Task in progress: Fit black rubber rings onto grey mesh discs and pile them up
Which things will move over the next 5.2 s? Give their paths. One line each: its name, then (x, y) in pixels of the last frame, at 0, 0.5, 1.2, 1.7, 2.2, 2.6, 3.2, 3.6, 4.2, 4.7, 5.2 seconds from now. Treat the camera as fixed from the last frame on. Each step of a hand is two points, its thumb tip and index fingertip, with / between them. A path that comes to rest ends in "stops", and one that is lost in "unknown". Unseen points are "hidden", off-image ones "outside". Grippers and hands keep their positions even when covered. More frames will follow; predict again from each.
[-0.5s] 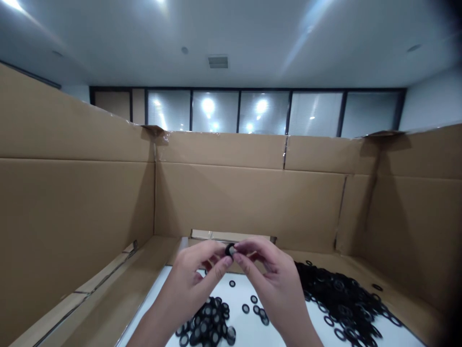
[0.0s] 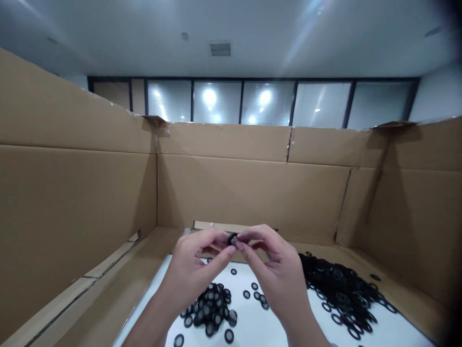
black rubber ring: (232, 239) (231, 248) (231, 249) (235, 250) (232, 248) (232, 247) (227, 256) (243, 248) (235, 254) (223, 256) (245, 245)
grey mesh disc: (234, 241) (233, 249) (232, 249) (235, 249) (233, 248) (232, 247) (227, 255) (243, 247) (235, 253) (223, 255) (245, 245)
left hand: (234, 247)/(235, 249) (235, 257)/(234, 258) (233, 246)/(222, 261) (234, 245)/(225, 259) (233, 243)/(226, 256) (235, 244)/(225, 258) (232, 255)/(213, 262) (242, 244)/(239, 258) (239, 251)/(234, 265) (229, 260)/(217, 265) (244, 240)/(247, 250)
right hand: (241, 242)/(238, 244) (234, 249)/(236, 246) (237, 245)/(243, 277) (242, 244)/(243, 275) (241, 246)/(241, 273) (239, 237)/(241, 267) (234, 247)/(244, 272) (251, 239)/(248, 270) (242, 244)/(247, 274) (227, 248)/(238, 275) (253, 238)/(251, 265)

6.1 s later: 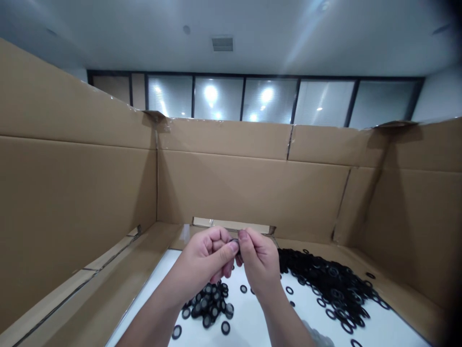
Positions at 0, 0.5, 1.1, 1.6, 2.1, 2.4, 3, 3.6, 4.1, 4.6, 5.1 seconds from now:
black rubber ring: (236, 245) (221, 251) (230, 246) (234, 249) (235, 245) (232, 248) (239, 237) (231, 252) (234, 243) (236, 250) (230, 256)
grey mesh disc: (236, 244) (221, 250) (230, 246) (234, 248) (235, 245) (232, 248) (239, 236) (231, 251) (234, 242) (236, 249) (230, 256)
left hand: (237, 241)/(230, 255) (227, 251)/(215, 259) (236, 243)/(228, 256) (237, 245)/(228, 259) (235, 238)/(229, 251) (233, 245)/(223, 255) (239, 232)/(241, 242) (236, 251)/(225, 261) (237, 242)/(236, 249) (241, 249)/(237, 261) (235, 259)/(222, 264)
right hand: (241, 231)/(244, 259) (227, 241)/(234, 266) (234, 238)/(246, 265) (240, 239)/(249, 264) (242, 237)/(245, 266) (239, 237)/(245, 264) (247, 232)/(242, 255) (235, 242)/(248, 266) (237, 236)/(241, 261) (240, 239)/(249, 265) (233, 247)/(248, 271)

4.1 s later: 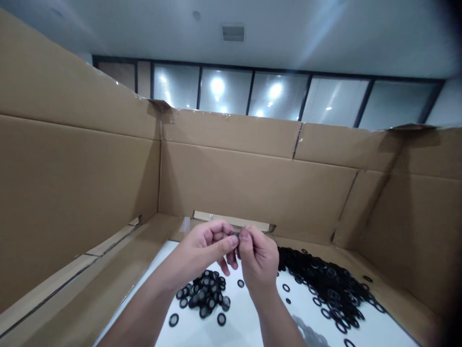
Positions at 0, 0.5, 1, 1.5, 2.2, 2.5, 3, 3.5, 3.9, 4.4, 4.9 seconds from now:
black rubber ring: (237, 238) (238, 246) (232, 251) (240, 238) (234, 249) (233, 250) (237, 237) (233, 232) (236, 234) (233, 233) (231, 233)
grey mesh disc: (237, 237) (238, 245) (232, 251) (240, 237) (234, 249) (233, 250) (237, 237) (234, 233) (236, 235) (234, 234) (232, 234)
left hand: (241, 237)/(239, 245) (245, 245)/(239, 257) (237, 254)/(223, 258) (244, 234)/(245, 245) (241, 253)/(222, 256) (243, 253)/(223, 256) (239, 235)/(235, 244) (236, 230)/(237, 235) (236, 233)/(237, 237) (235, 232)/(237, 236) (231, 230)/(235, 237)
right hand: (240, 231)/(242, 256) (243, 234)/(251, 260) (236, 242)/(249, 267) (247, 228)/(246, 256) (242, 239)/(249, 262) (242, 239)/(248, 262) (247, 231)/(246, 252) (242, 230)/(240, 246) (245, 227)/(242, 247) (241, 225)/(240, 246) (238, 225)/(239, 247)

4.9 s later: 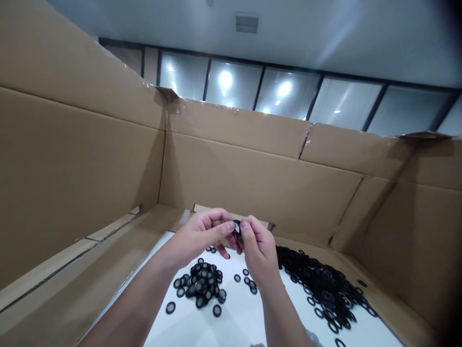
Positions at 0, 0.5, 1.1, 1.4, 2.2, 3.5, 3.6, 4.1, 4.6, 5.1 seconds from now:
black rubber ring: (236, 227) (231, 219) (235, 220) (228, 214) (233, 220) (237, 226) stops
grey mesh disc: (237, 228) (235, 220) (237, 222) (244, 219) (235, 221) (238, 226) (238, 225) (236, 222) (236, 220) (239, 223)
left hand: (237, 224)/(240, 231) (235, 218)/(230, 227) (239, 219)/(232, 229) (231, 210)/(225, 220) (236, 216)/(238, 223) (243, 227)/(239, 234) (240, 224)/(238, 233) (238, 215)/(243, 226) (244, 225)/(242, 225) (244, 220)/(248, 228)
right hand: (244, 221)/(243, 242) (234, 224)/(234, 219) (243, 224)/(238, 223) (249, 220)/(246, 225) (241, 227)/(236, 223) (243, 220)/(243, 232) (243, 220)/(243, 230) (241, 219)/(242, 228) (245, 222)/(236, 219) (245, 221)/(241, 224)

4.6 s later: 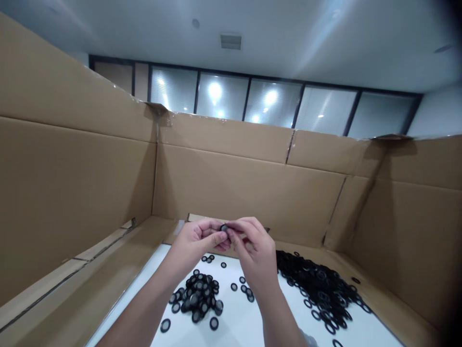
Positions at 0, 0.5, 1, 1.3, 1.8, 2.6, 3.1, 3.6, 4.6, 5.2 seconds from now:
black rubber ring: (224, 230) (227, 232) (226, 234) (224, 237) (223, 237) (224, 239) (220, 242) (228, 233) (225, 245) (230, 238)
grey mesh disc: (224, 228) (227, 231) (226, 232) (224, 235) (223, 236) (224, 238) (220, 241) (228, 233) (225, 244) (230, 238)
left hand: (231, 233)/(231, 233) (231, 228)/(236, 236) (231, 234)/(230, 242) (228, 236)/(222, 246) (225, 234)/(224, 244) (226, 235)/(223, 246) (224, 240)/(216, 249) (228, 231)/(229, 239) (230, 245)/(227, 255) (233, 239)/(233, 243)
right hand: (233, 230)/(224, 228) (232, 229)/(229, 232) (230, 234)/(234, 251) (229, 234)/(228, 259) (229, 232)/(230, 256) (230, 235)/(231, 256) (223, 236)/(224, 258) (235, 229)/(230, 250) (231, 236)/(236, 259) (236, 233)/(231, 254)

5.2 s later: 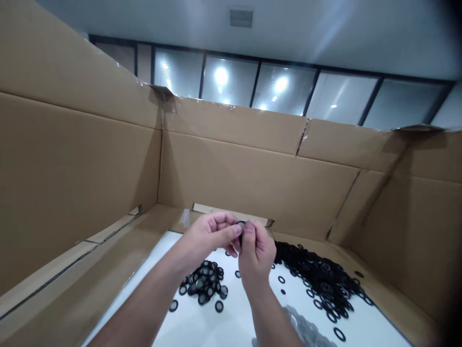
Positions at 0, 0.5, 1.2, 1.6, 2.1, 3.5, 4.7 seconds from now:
black rubber ring: (241, 227) (234, 242) (244, 227) (235, 237) (243, 227) (235, 230) (236, 224)
grey mesh disc: (241, 227) (234, 241) (244, 227) (235, 237) (243, 227) (235, 230) (236, 224)
left hand: (245, 229)/(245, 233) (240, 242)/(227, 248) (249, 226)/(249, 233) (240, 237)/(226, 243) (244, 223)/(245, 228) (240, 230)/(234, 238) (236, 216)/(229, 235)
right hand: (247, 223)/(241, 243) (237, 231)/(247, 254) (253, 222)/(243, 243) (239, 230)/(247, 254) (252, 225)/(241, 246) (244, 221)/(242, 246) (244, 219)/(241, 239)

